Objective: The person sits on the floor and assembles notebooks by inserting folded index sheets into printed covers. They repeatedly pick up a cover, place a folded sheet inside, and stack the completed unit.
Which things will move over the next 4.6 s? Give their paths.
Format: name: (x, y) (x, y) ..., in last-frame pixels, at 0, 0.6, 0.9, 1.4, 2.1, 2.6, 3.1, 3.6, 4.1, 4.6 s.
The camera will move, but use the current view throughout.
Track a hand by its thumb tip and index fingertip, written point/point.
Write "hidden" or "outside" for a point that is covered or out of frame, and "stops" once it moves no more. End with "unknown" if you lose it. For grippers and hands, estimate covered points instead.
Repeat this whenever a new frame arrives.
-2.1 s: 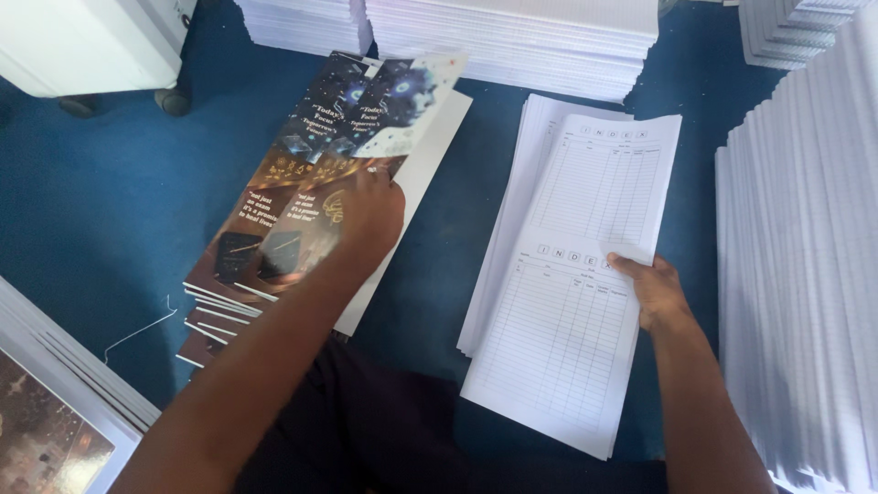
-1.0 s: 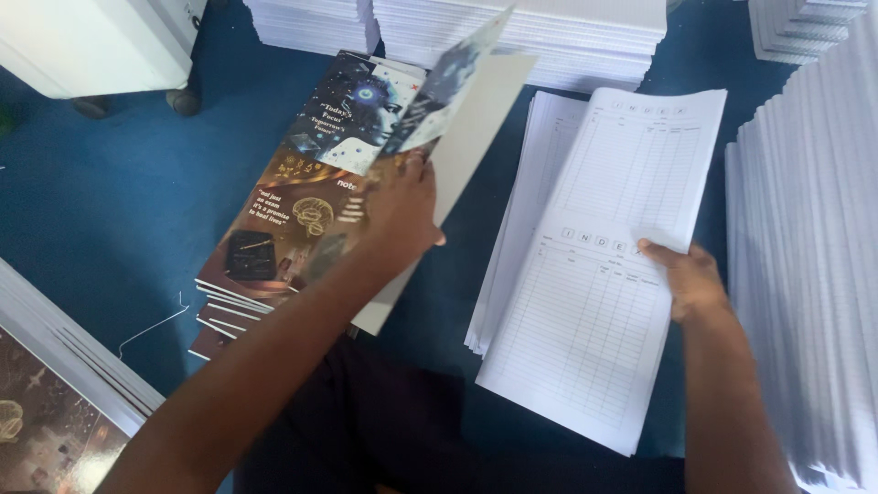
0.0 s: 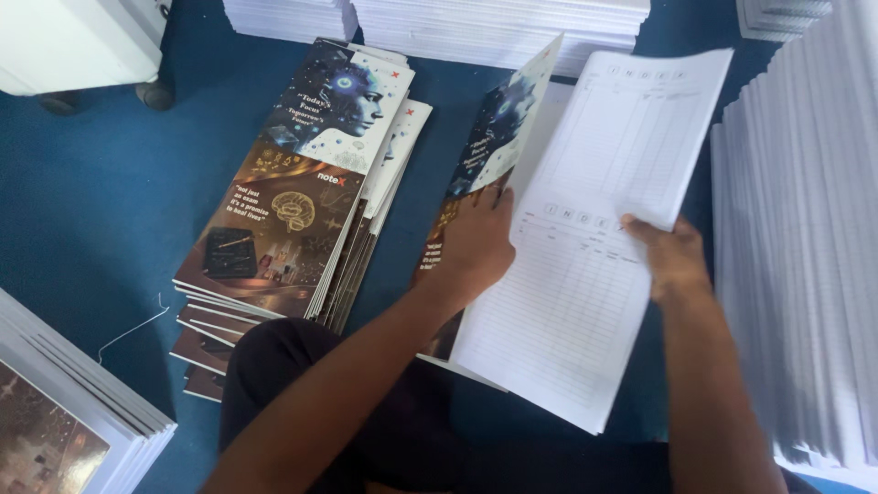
printed noteX notebook cover: (480, 206) (535, 224) (546, 234) (546, 227) (554, 223) (557, 213) (559, 211) (561, 214) (563, 211) (568, 214)
folded index sheet with pages inside: (590, 236) (600, 251) (613, 252) (626, 240) (633, 244) (635, 239) (637, 238) (638, 240) hidden hidden
left hand: (498, 236)/(507, 190) (568, 290)/(578, 236) (593, 322)/(612, 275) (478, 190)/(478, 189) (477, 185)/(493, 189) (477, 181)/(494, 184) (479, 179)/(495, 183) (480, 180)/(498, 185) (482, 181)/(505, 187) (497, 181)/(509, 186)
right hand: (626, 220)/(640, 215) (588, 233)/(594, 223) (598, 237)/(598, 225) (601, 229)/(604, 214) (603, 235)/(608, 216) (604, 233)/(606, 219) (608, 227)/(606, 220) (606, 233)/(606, 223) (619, 241)/(627, 227) (630, 238)/(616, 235)

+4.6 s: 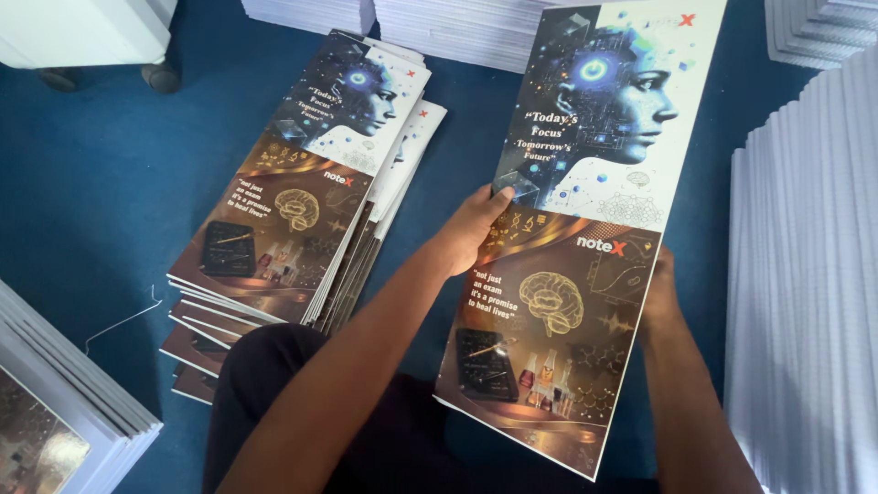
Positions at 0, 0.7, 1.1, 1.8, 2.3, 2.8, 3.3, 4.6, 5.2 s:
printed noteX notebook cover: (579, 222) (577, 228) (574, 225) (558, 217) (411, 196) (120, 224) outside outside outside
left hand: (509, 186)/(521, 191) (519, 218)/(526, 205) (521, 220)/(524, 202) (501, 211)/(502, 190) (358, 196)/(360, 180) (90, 228)/(100, 206) outside outside outside
right hand: (640, 251)/(625, 246) (627, 260)/(623, 250) (660, 237)/(639, 241) (622, 233)/(618, 212) (486, 240)/(481, 207) (260, 240)/(257, 206) (10, 315)/(20, 277) (60, 384)/(38, 358) (32, 384)/(20, 355)

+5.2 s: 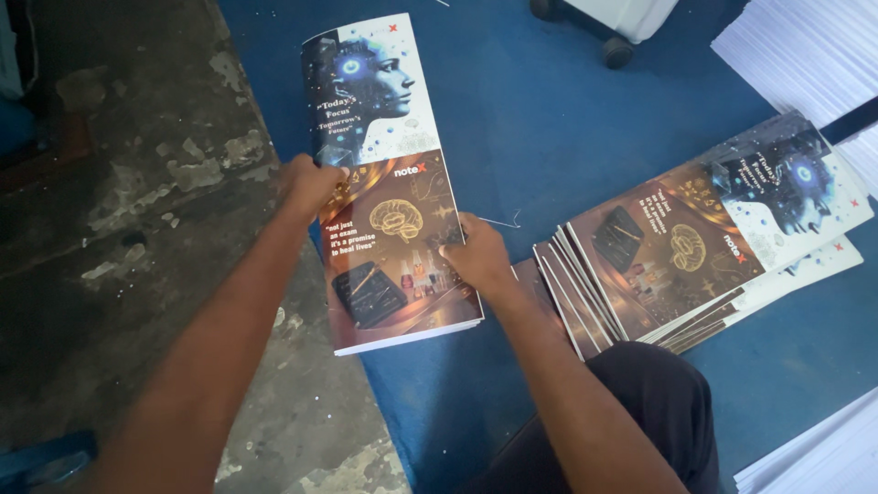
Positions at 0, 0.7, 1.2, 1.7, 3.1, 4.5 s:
printed noteX notebook cover: (386, 174) (386, 180) (385, 178) (385, 168) (490, 309) (490, 309)
left hand: (345, 173)/(325, 174) (343, 177)/(330, 177) (341, 179)/(336, 175) (391, 153)/(350, 107) (861, 420)/(861, 398) outside
right hand: (444, 249)/(447, 221) (434, 251)/(448, 213) (436, 255)/(446, 212) (459, 230)/(487, 192) (863, 473)/(875, 456) outside

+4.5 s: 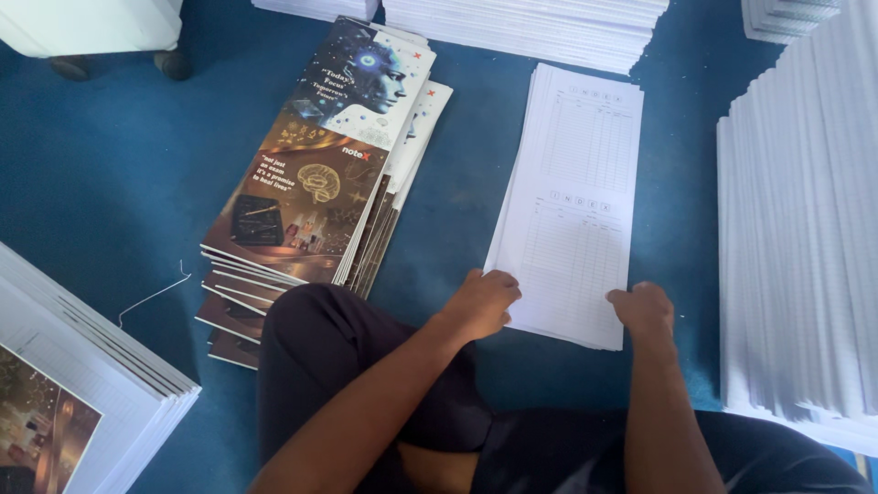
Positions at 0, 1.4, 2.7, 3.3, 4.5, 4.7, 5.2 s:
folded index sheet: (573, 209) (577, 207) (535, 208) (540, 206) (564, 198) stops
left hand: (505, 319)/(517, 297) (586, 232)/(561, 257) (440, 230)/(429, 224) (437, 237)/(421, 203) (660, 222)/(660, 211) (713, 231)/(710, 221) (826, 209)/(838, 259)
right hand: (608, 293)/(635, 290) (565, 261)/(573, 254) (551, 289)/(589, 258) (557, 287)/(592, 262) outside outside (836, 212)/outside

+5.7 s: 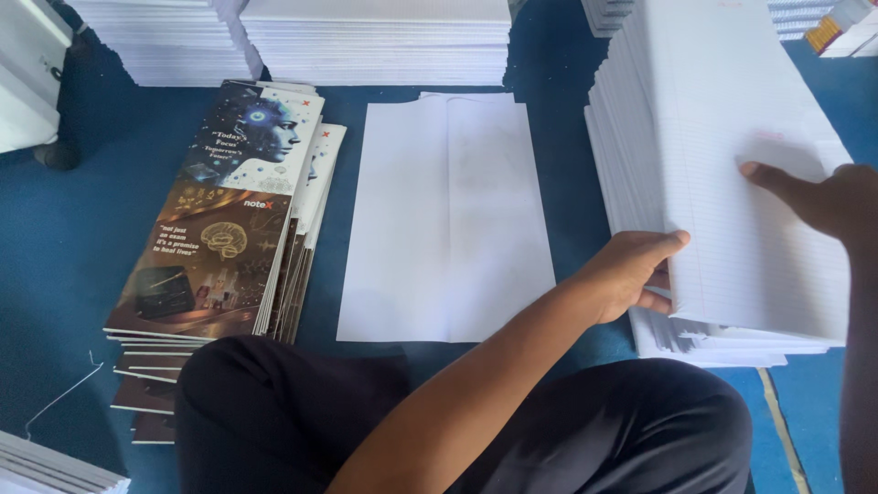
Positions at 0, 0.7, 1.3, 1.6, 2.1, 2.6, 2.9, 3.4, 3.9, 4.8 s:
folded index sheet: (447, 217) (447, 217) (447, 217) (447, 217) (403, 230) (397, 229) (385, 223) (400, 222) (476, 222) (458, 216)
bundle of ruled pages: (741, 165) (706, 177) (653, 172) (575, 199) (524, 206) (510, 211) (495, 211) (487, 219) hidden hidden
left hand: (684, 236)/(687, 253) (658, 227)/(643, 210) (587, 249)/(573, 228) (502, 256)/(506, 255) (374, 280)/(332, 262) (351, 277)/(344, 254) (341, 267)/(347, 251) (373, 262)/(382, 234) (439, 254)/(437, 232) (396, 207)/(415, 207)
right hand: (746, 176)/(800, 193) (717, 184)/(782, 181) (685, 166)/(710, 144) (606, 185)/(623, 161) (549, 207)/(555, 183) (533, 215)/(540, 199) (519, 211)/(526, 192) (510, 219)/(518, 199) (519, 222)/(521, 209) (502, 222)/(503, 203)

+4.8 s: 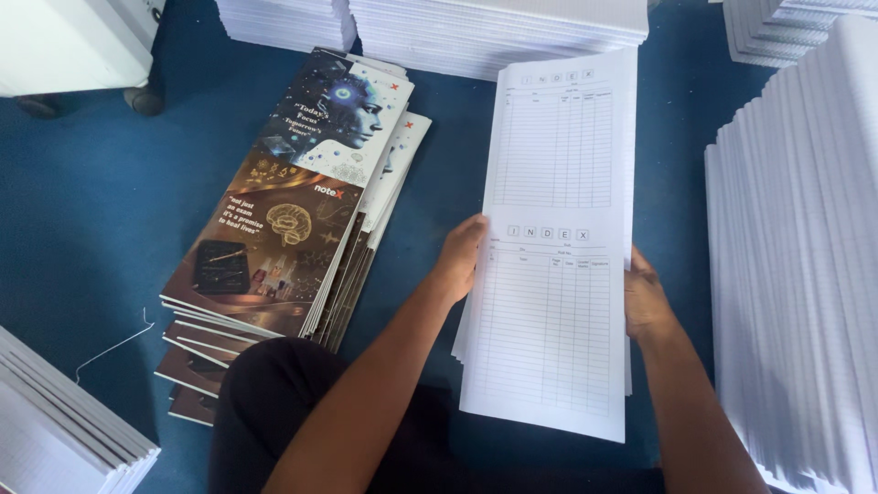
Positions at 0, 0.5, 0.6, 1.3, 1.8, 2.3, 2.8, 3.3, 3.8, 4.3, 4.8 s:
folded index sheet: (554, 244) (561, 241) (560, 241) (561, 233) (558, 237) (564, 233) (556, 236) (556, 233) (544, 250) (545, 251) (550, 265)
left hand: (483, 218)/(501, 219) (488, 213)/(505, 212) (488, 213)/(505, 212) (515, 223)/(518, 223) (527, 234)/(520, 229) (488, 200)/(506, 207) (511, 216)/(511, 224) (516, 222)/(520, 219) (511, 228)/(513, 224) (504, 228)/(508, 232) (490, 255)/(496, 258)
right hand: (602, 259)/(605, 236) (610, 248)/(613, 235) (605, 251)/(609, 236) (601, 249)/(602, 237) (594, 250)/(600, 232) (615, 233)/(607, 231) (591, 247)/(594, 234) (606, 239)/(589, 245) (637, 234)/(602, 251) (575, 253)/(586, 245) (581, 265)/(589, 253)

